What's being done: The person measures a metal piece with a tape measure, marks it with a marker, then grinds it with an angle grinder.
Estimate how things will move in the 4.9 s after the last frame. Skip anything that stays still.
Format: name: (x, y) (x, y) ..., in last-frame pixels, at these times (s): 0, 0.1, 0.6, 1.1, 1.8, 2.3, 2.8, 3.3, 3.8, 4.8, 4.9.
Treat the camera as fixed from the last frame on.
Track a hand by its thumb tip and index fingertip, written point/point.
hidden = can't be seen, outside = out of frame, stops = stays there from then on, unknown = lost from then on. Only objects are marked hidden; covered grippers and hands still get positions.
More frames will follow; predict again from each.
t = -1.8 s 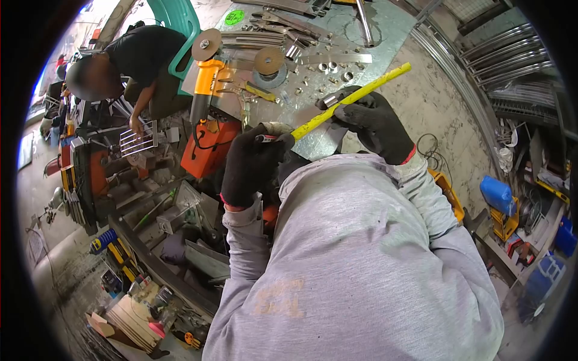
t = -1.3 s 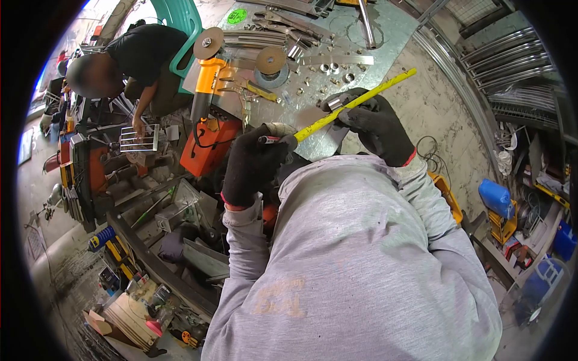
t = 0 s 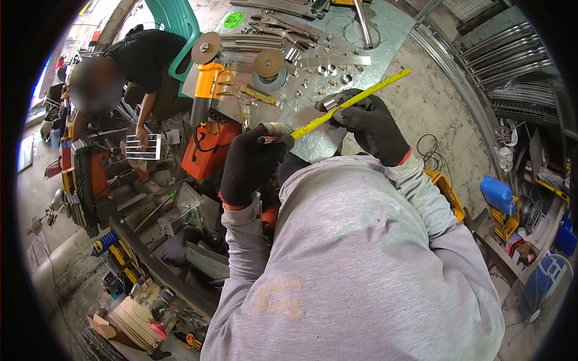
yellow measuring tape strip: (350, 101) (350, 101) (349, 101) (351, 102) (354, 99) (348, 108) (350, 106) (351, 106) (356, 103) (371, 103) (371, 104)
marker with red label: (268, 139) (268, 139) (268, 140) (268, 146) (272, 143) (268, 135) (306, 141) (308, 142) (284, 148) (293, 147) (294, 147)
short shiny metal tube piece: (331, 103) (331, 103) (329, 103) (331, 105) (332, 102) (337, 106) (331, 108) (333, 109) (339, 104) (342, 109) (343, 109)
left hand: (288, 141)/(289, 135) (289, 141)/(290, 136) (286, 143)/(286, 132) (288, 144)/(290, 134) (290, 143)/(289, 128) (276, 136)/(271, 116) (311, 145)/(313, 122) (311, 143)/(313, 119) (300, 142)/(292, 128) (308, 143)/(308, 124) (311, 144)/(309, 125)
right hand: (342, 113)/(333, 103) (341, 113)/(332, 105) (340, 114)/(331, 106) (342, 116)/(333, 102) (343, 110)/(333, 103) (347, 115)/(338, 108) (343, 116)/(333, 109) (343, 117)/(334, 110) (350, 113)/(341, 106) (351, 121)/(345, 104) (351, 123)/(343, 102)

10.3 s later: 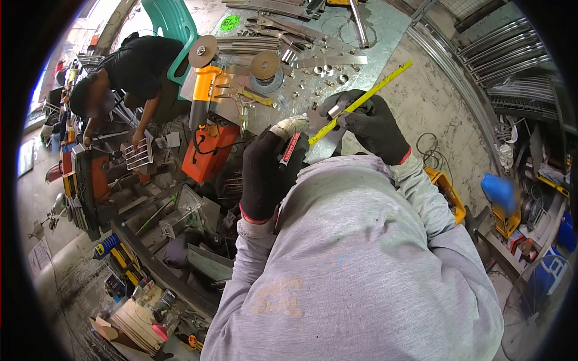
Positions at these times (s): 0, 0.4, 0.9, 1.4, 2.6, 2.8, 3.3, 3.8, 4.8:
yellow measuring tape strip: (361, 100) (360, 100) (361, 100) (359, 102) (361, 100) (362, 99) (361, 100) (348, 87) (249, 63)
marker with red label: (292, 147) (292, 145) (295, 148) (293, 149) (294, 144) (298, 143) (289, 146) (285, 145) (234, 136)
left hand: (303, 143)/(301, 126) (303, 144)/(301, 124) (304, 149)/(304, 128) (304, 149)/(304, 129) (305, 146)/(305, 130) (308, 148)/(309, 131) (300, 145)/(301, 128) (298, 141)/(296, 122) (245, 129)/(238, 116)

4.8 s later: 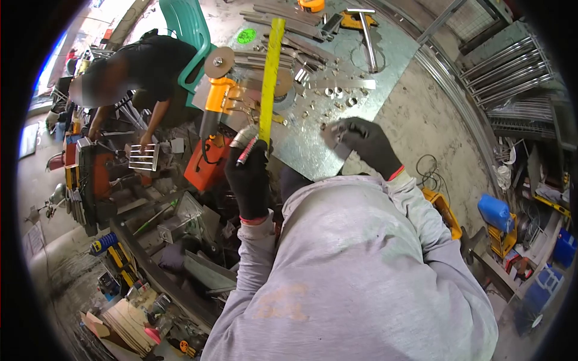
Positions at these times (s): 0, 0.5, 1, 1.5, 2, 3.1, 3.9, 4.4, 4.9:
yellow measuring tape strip: (270, 82) (273, 86) (317, 107) (325, 43) stops
marker with red label: (247, 151) (249, 154) (272, 161) (202, 152) (234, 167) (248, 153) (253, 155) (266, 146) (273, 155)
short shiny metal tube piece: (338, 132) hidden hidden hidden hidden (304, 119) (306, 120) (304, 117) hidden
left hand: (258, 144)/(252, 131) (264, 148)/(257, 136) (282, 155)/(280, 144) (218, 149)/(214, 135) (258, 174)/(252, 158) (269, 146)/(277, 130) (276, 147)/(281, 131) (281, 147)/(284, 131) (287, 147)/(295, 140)
right hand: (345, 140)/(339, 132) (336, 136)/(337, 132) (346, 123)/(343, 100) (356, 78)/(357, 75) (287, 117)/(289, 114) (309, 112)/(296, 112) (322, 111)/(306, 106) (315, 116)/(303, 113) (319, 125)/(316, 129)

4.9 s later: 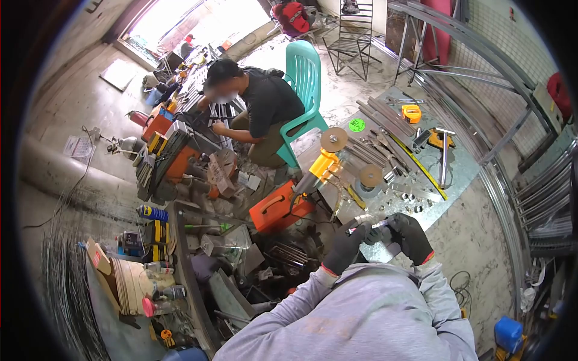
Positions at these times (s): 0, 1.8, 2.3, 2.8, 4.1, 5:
marker with red label: (368, 227) hidden (415, 168) stops
short shiny metal tube piece: hidden hidden hidden (432, 198) (408, 216) (417, 212)
yellow-handled locking pliers: (352, 192) (352, 192) (352, 192) (352, 194) (350, 231) (386, 230)
left hand: (366, 227)/(372, 224) (329, 248)/(328, 242) (329, 204)/(329, 194) (352, 208)/(334, 196) (328, 246)/(339, 242) (375, 261)/(384, 232)
right hand: (393, 219)/(390, 221) (451, 191)/(443, 191) (440, 178)/(443, 174) (431, 202)/(436, 190) (415, 218)/(404, 214) (425, 210)/(416, 209)

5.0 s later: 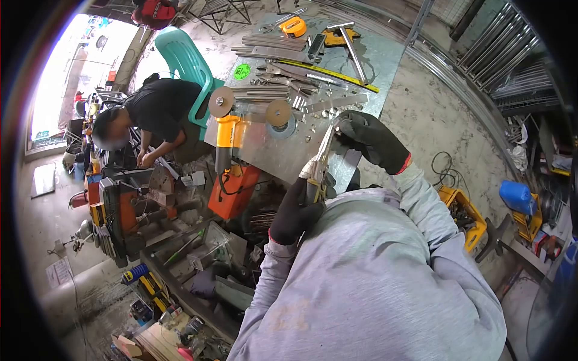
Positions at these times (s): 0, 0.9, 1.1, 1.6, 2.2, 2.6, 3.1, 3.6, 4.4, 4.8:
short shiny metal tube piece: (337, 129) (332, 119) (333, 121) (336, 126) (334, 118) (302, 131) (314, 179) (331, 175) (343, 170) (311, 174)
yellow-handled locking pliers: (320, 162) (322, 165) (321, 164) (324, 160) (327, 152) (329, 139) (335, 148) (363, 168) (373, 162) (327, 150)
left hand: (321, 207)/(316, 168) (326, 200)/(321, 162) (326, 199)/(321, 158) (327, 183)/(321, 157) (332, 170)/(323, 162) (324, 183)/(312, 163) (295, 192)/(293, 183) (299, 166)/(290, 153) (320, 132)/(314, 117) (279, 184)/(272, 175)
right hand: (345, 123)/(335, 126) (348, 118)/(332, 113) (356, 112)/(328, 108) (354, 119)/(327, 115) (358, 112)/(331, 99) (331, 149)/(324, 134) (328, 156)/(327, 156) (362, 173)/(353, 167) (377, 165)/(368, 158) (325, 152)/(321, 150)

